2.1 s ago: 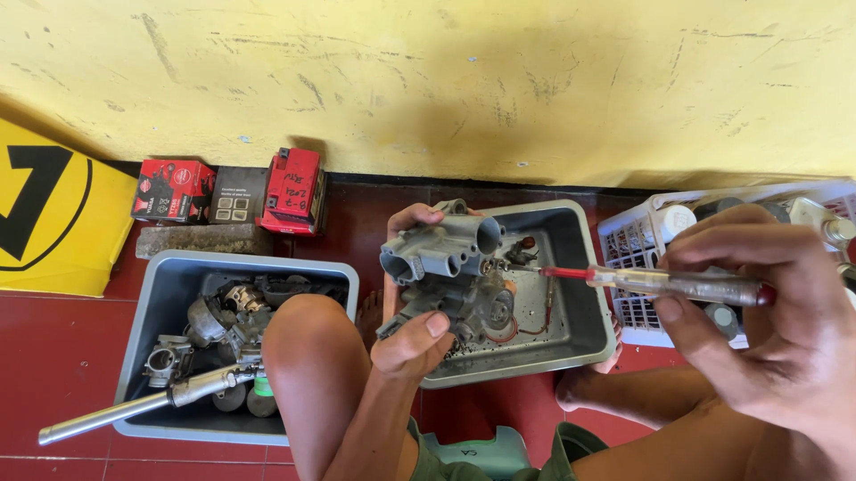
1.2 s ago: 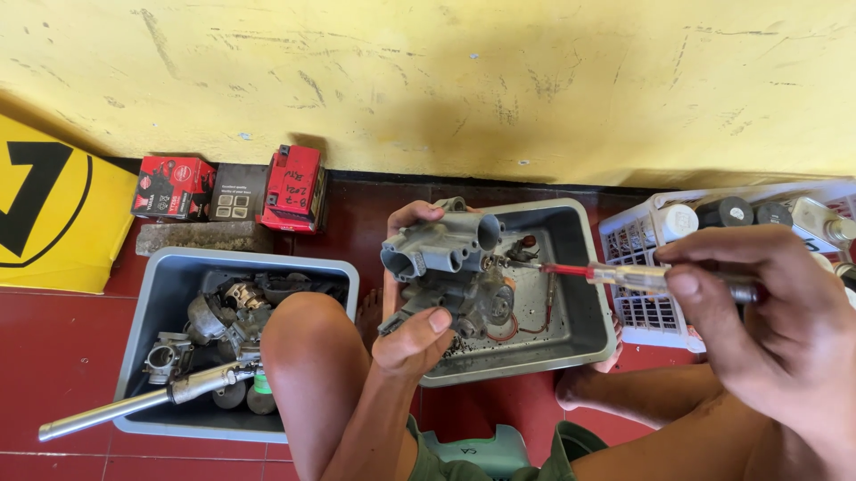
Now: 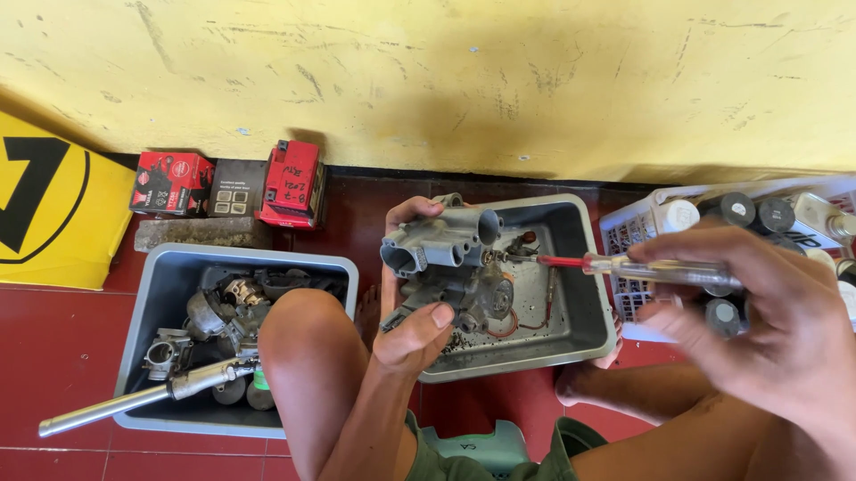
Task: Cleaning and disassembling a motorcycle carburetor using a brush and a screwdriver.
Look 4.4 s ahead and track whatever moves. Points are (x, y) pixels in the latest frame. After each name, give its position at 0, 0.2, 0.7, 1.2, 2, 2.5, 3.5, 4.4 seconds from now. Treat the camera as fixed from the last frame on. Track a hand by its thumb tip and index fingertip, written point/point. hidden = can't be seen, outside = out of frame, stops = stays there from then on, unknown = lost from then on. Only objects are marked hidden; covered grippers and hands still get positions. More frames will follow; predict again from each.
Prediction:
grey metal carburetor body: (437, 254) (441, 255) (439, 255) (444, 256) (467, 265) (473, 266) (469, 268) (436, 262)
screwdriver with clear handle and red shaft: (631, 269) (633, 272) (631, 269) (621, 270) (561, 270) (555, 272) hidden hidden
carburetor cover with red float: (488, 294) (491, 295) (490, 294) (493, 295) (509, 301) (516, 302) (515, 305) (491, 299)
left hand: (446, 310)/(433, 215) (451, 310)/(435, 214) (450, 309)/(435, 215) (456, 311)/(441, 215) (484, 317)/(465, 223) (488, 318)/(474, 225) (483, 324)/(469, 228) (442, 322)/(427, 218)
right hand: (642, 300)/(645, 258) (647, 290)/(648, 242) (655, 278)/(656, 246) (623, 287)/(613, 250) (573, 270)/(577, 263) (569, 365)/(570, 273) (529, 271)/(531, 291) (574, 247)/(570, 255)

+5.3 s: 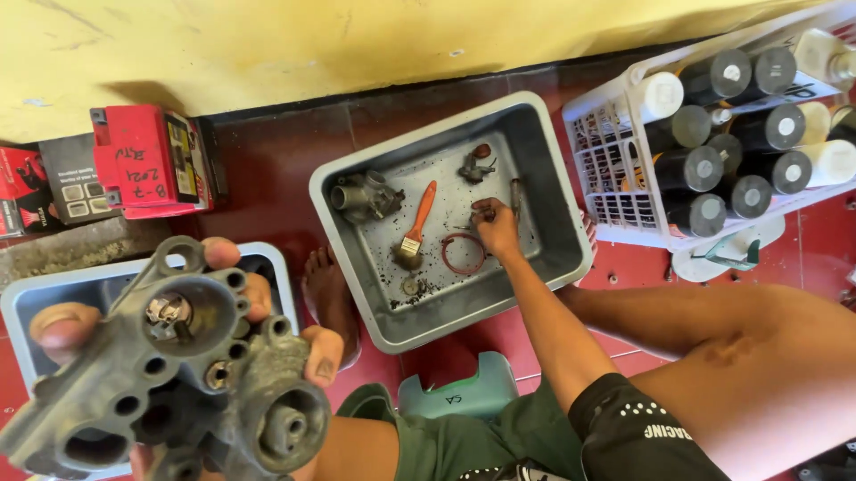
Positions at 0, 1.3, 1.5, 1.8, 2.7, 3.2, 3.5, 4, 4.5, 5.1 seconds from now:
grey metal carburetor body: (154, 367) outside outside outside outside outside outside outside outside outside
carburetor cover with red float: (278, 405) outside outside (627, 398) (719, 454) (826, 340) (769, 424) (785, 452) outside (759, 454)
left hand: (376, 315)/(264, 268) outside/(154, 425) outside/(167, 407) outside/(190, 425) outside outside outside outside outside/(347, 465) outside/(351, 438)
right hand: (475, 219)/(472, 210) outside outside/(480, 457) (652, 466)/(594, 340) outside/(728, 324) (806, 347)/(711, 324) outside/(776, 357) outside/(845, 391) outside (653, 456)/(785, 422)

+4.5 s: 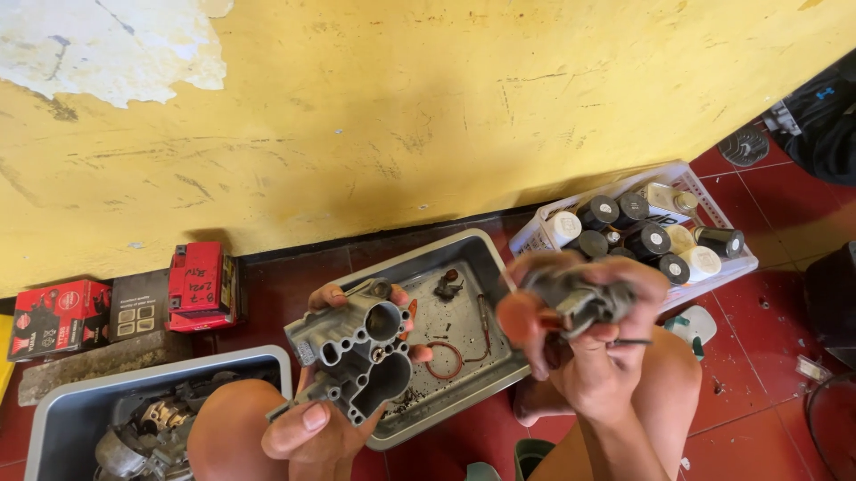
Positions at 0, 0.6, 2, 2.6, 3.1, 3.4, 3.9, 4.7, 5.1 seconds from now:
grey metal carburetor body: (353, 350) (356, 345) (346, 318) (380, 334) (390, 313) (376, 311) (383, 307) (357, 332) (362, 332)
screwdriver with clear handle and red shaft: (623, 342) (606, 332) (509, 368) (500, 382) (453, 378) (439, 397) (458, 376) (502, 326) (507, 328)
carburetor cover with red float: (562, 305) (540, 296) (515, 290) (493, 313) (462, 293) (452, 294) (454, 310) (460, 348) (465, 352)
left hand: (320, 411)/(344, 299) (327, 403)/(347, 294) (298, 359)/(337, 266) (348, 381)/(381, 248) (415, 368)/(374, 259) (441, 342)/(339, 254) (435, 340)/(334, 254) (293, 338)/(359, 267) (298, 340)/(367, 272)
right hand: (587, 330)/(583, 284) (500, 314)/(541, 274) (518, 295)/(473, 296) (506, 262)/(456, 300) (479, 267)/(437, 289) (451, 289)/(436, 299) (429, 301)/(408, 316) (471, 302)/(428, 338) (466, 309)/(434, 337)

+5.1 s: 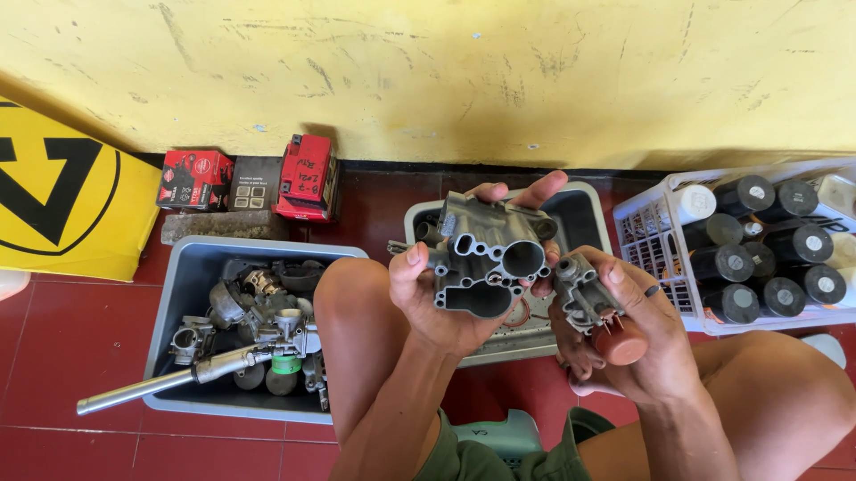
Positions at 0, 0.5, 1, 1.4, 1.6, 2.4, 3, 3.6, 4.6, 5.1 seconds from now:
grey metal carburetor body: (486, 254) (462, 252) (473, 228) (437, 211) (437, 218) (432, 219) (413, 227) stops
screwdriver with clear handle and red shaft: (647, 293) (647, 281) hidden hidden hidden (747, 210) (565, 265) (536, 324) (511, 319) (514, 312)
carburetor cover with red float: (595, 305) (728, 205) (582, 219) (559, 299) (556, 298) stops
left hand: (421, 245)/(503, 193) (398, 239)/(479, 193) (441, 211)/(478, 188) (411, 202)/(440, 175) (402, 210)/(433, 178) (416, 213)/(436, 169) (431, 238)/(419, 184) (469, 243)/(412, 205) (465, 259)/(397, 223) (446, 243)/(406, 204)
right hand: (605, 260)/(551, 281) (757, 185)/(685, 195) (579, 205)/(578, 214) (549, 298)/(565, 293) (543, 295)/(557, 288) (681, 214)/(683, 200) (563, 286)/(544, 256) (525, 278)/(520, 330) (502, 280)/(510, 342) (504, 273)/(506, 331)

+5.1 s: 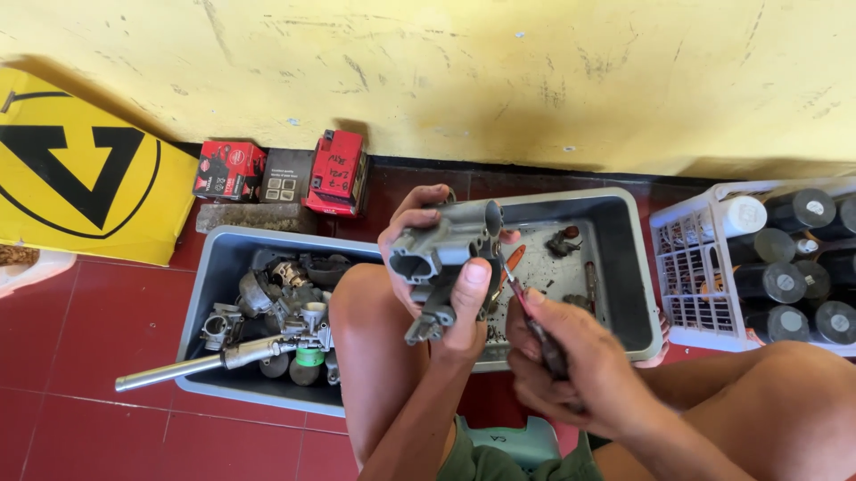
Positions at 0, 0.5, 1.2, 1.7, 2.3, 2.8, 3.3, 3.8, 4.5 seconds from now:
grey metal carburetor body: (445, 254) (495, 247) (553, 262) (549, 260) (539, 257) stops
screwdriver with clear handle and red shaft: (542, 337) (720, 247) (697, 282) (688, 276) (683, 261) (678, 263) (673, 278) (683, 275) (683, 279)
left hand: (476, 269)/(435, 223) (480, 222)/(502, 201) (553, 237)/(575, 232) (557, 240)/(562, 226) (552, 237)/(557, 225) (548, 234)/(550, 226) (554, 241)/(548, 227) stops
right hand: (532, 296)/(531, 355) (731, 267)/(729, 238) (716, 267)/(712, 266) (692, 271)/(748, 258) (768, 241)/(763, 265) (713, 272)/(723, 250) (718, 284)/(724, 259) (729, 267)/(717, 248) (724, 283)/(760, 262)

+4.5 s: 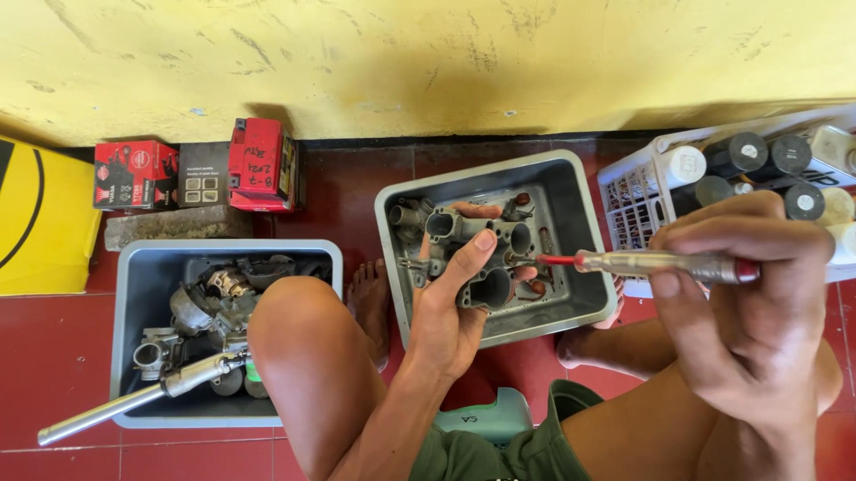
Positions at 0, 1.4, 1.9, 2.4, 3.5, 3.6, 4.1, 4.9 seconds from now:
grey metal carburetor body: (475, 254) (486, 252) (472, 255) (468, 256) (509, 275) (510, 274) (500, 266) (457, 261)
screwdriver with clear handle and red shaft: (629, 263) (635, 261) (625, 260) (626, 269) (647, 379) (647, 384) (633, 355) (635, 276)
left hand: (491, 237)/(489, 219) (497, 232)/(497, 216) (480, 236)/(477, 218) (475, 237)/(476, 216) (493, 275)/(514, 231) (497, 276)/(515, 230) (503, 270)/(506, 224) (472, 261)/(456, 218)
right hand: (671, 264)/(707, 239) (677, 265)/(671, 233) (676, 251)/(673, 222) (672, 271)/(686, 239) (639, 425)/(642, 408) (645, 414)/(636, 370) (652, 404)/(689, 367) (696, 295)/(717, 255)

